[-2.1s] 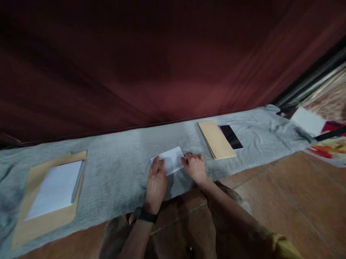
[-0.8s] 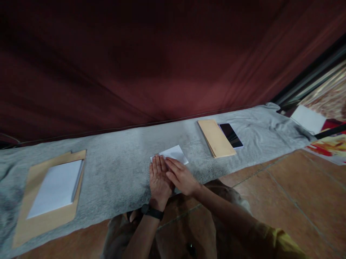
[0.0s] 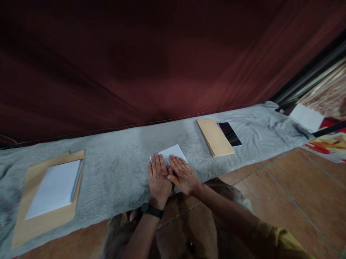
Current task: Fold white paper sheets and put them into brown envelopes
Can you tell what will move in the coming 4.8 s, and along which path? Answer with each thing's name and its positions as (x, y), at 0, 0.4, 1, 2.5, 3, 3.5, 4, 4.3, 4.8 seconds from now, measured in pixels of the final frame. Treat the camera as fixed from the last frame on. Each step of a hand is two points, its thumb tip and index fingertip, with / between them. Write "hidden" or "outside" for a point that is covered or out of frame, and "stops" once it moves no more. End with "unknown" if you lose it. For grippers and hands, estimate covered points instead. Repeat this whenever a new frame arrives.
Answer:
left hand: (168, 168)/(161, 156) (171, 168)/(161, 156) (154, 172)/(155, 169) (159, 176)/(159, 181) (158, 178)/(159, 184) (159, 171)/(159, 167) (178, 170)/(166, 158) (173, 169)/(160, 159) (169, 169)/(156, 160)
right hand: (168, 177)/(169, 160) (171, 178)/(172, 160) (172, 177)/(172, 160) (171, 177)/(172, 160) (171, 177)/(172, 160) (172, 177)/(172, 160) (177, 173)/(172, 161) (176, 173)/(172, 160) (176, 171)/(176, 157)

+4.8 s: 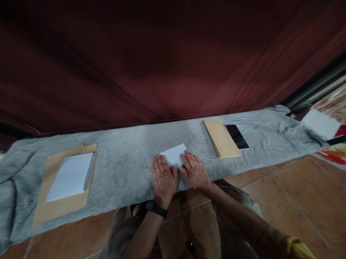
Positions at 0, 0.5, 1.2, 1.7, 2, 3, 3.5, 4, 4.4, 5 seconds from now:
left hand: (175, 167)/(162, 157) (175, 167)/(163, 156) (171, 168)/(164, 157) (165, 171)/(161, 158) (164, 171)/(160, 159) (177, 178)/(177, 165) (179, 185)/(179, 168) (184, 186)/(176, 169) (183, 188)/(172, 171) (169, 182)/(167, 174)
right hand: (181, 168)/(182, 156) (183, 167)/(185, 154) (175, 167)/(172, 156) (178, 166)/(178, 153) (179, 166)/(178, 153) (180, 165)/(179, 153) (178, 183)/(174, 168) (185, 179)/(181, 166) (186, 178)/(182, 165) (188, 170)/(184, 162)

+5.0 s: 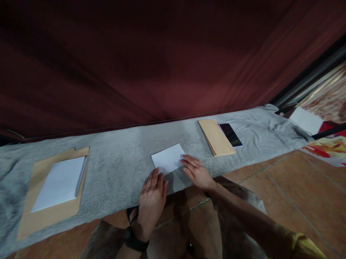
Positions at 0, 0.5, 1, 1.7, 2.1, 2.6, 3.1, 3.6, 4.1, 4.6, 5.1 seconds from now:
folded white paper sheet: (169, 159) (171, 159) (170, 164) (164, 155) stops
left hand: (166, 183)/(163, 175) (158, 163)/(154, 152) (159, 167)/(157, 164) (160, 164)/(157, 166) (158, 166)/(158, 164) (165, 169)/(164, 165) (180, 188)/(170, 168) (181, 188)/(172, 170) (182, 187)/(172, 170) stops
right hand: (185, 170)/(180, 162) (184, 162)/(184, 154) (184, 158)/(181, 152) (179, 162)/(174, 153) (170, 181)/(166, 169) (171, 182)/(166, 169) (174, 182)/(168, 169) (175, 183)/(172, 168) (178, 178)/(173, 167) (175, 171)/(172, 159) (171, 164)/(169, 153)

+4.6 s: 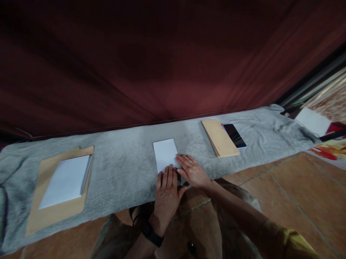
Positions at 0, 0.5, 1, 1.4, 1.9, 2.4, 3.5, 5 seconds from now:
left hand: (185, 186)/(176, 171) (184, 185)/(178, 171) (183, 185)/(177, 172) (181, 186)/(174, 170) (178, 186)/(168, 171) (174, 183)/(165, 172) (186, 180)/(181, 167) (158, 166)/(152, 157)
right hand: (178, 171)/(175, 160) (175, 164)/(173, 153) (175, 175)/(170, 166) (181, 179)/(175, 169) (183, 178)/(176, 169) (183, 175)/(178, 168) (177, 163)/(173, 156) (171, 155)/(170, 147)

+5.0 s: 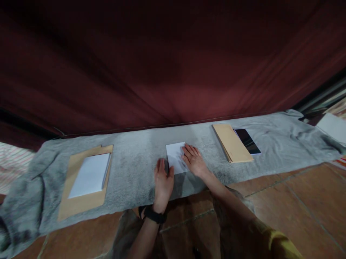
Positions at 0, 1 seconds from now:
left hand: (171, 166)/(165, 158) (171, 167)/(173, 163)
right hand: (183, 157)/(182, 149) (192, 150)/(191, 143)

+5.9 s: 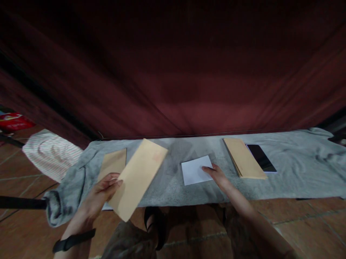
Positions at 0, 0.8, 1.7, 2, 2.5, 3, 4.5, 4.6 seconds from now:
folded white paper sheet: (197, 170) (203, 164) (204, 164) (204, 165) (206, 164) (206, 164) stops
brown envelope: (138, 178) (170, 181) (170, 181) (170, 181) (164, 182) (167, 182) (171, 181) (171, 182)
stack of white paper sheets: (149, 161) (152, 157) (115, 166) (111, 168) stops
left hand: (124, 181)/(123, 179) (151, 161)/(145, 154) (114, 166)/(111, 165) (168, 177)/(167, 168) (185, 187)/(186, 175) (191, 184)/(194, 175) (170, 177)/(170, 167) (168, 177)/(168, 172)
right hand: (202, 167)/(201, 166) (209, 163)/(208, 161) (209, 164)/(208, 162) (209, 164)/(210, 160) (214, 162)/(217, 154) (215, 165)/(216, 153) (217, 166)/(215, 163) (217, 166)/(215, 163)

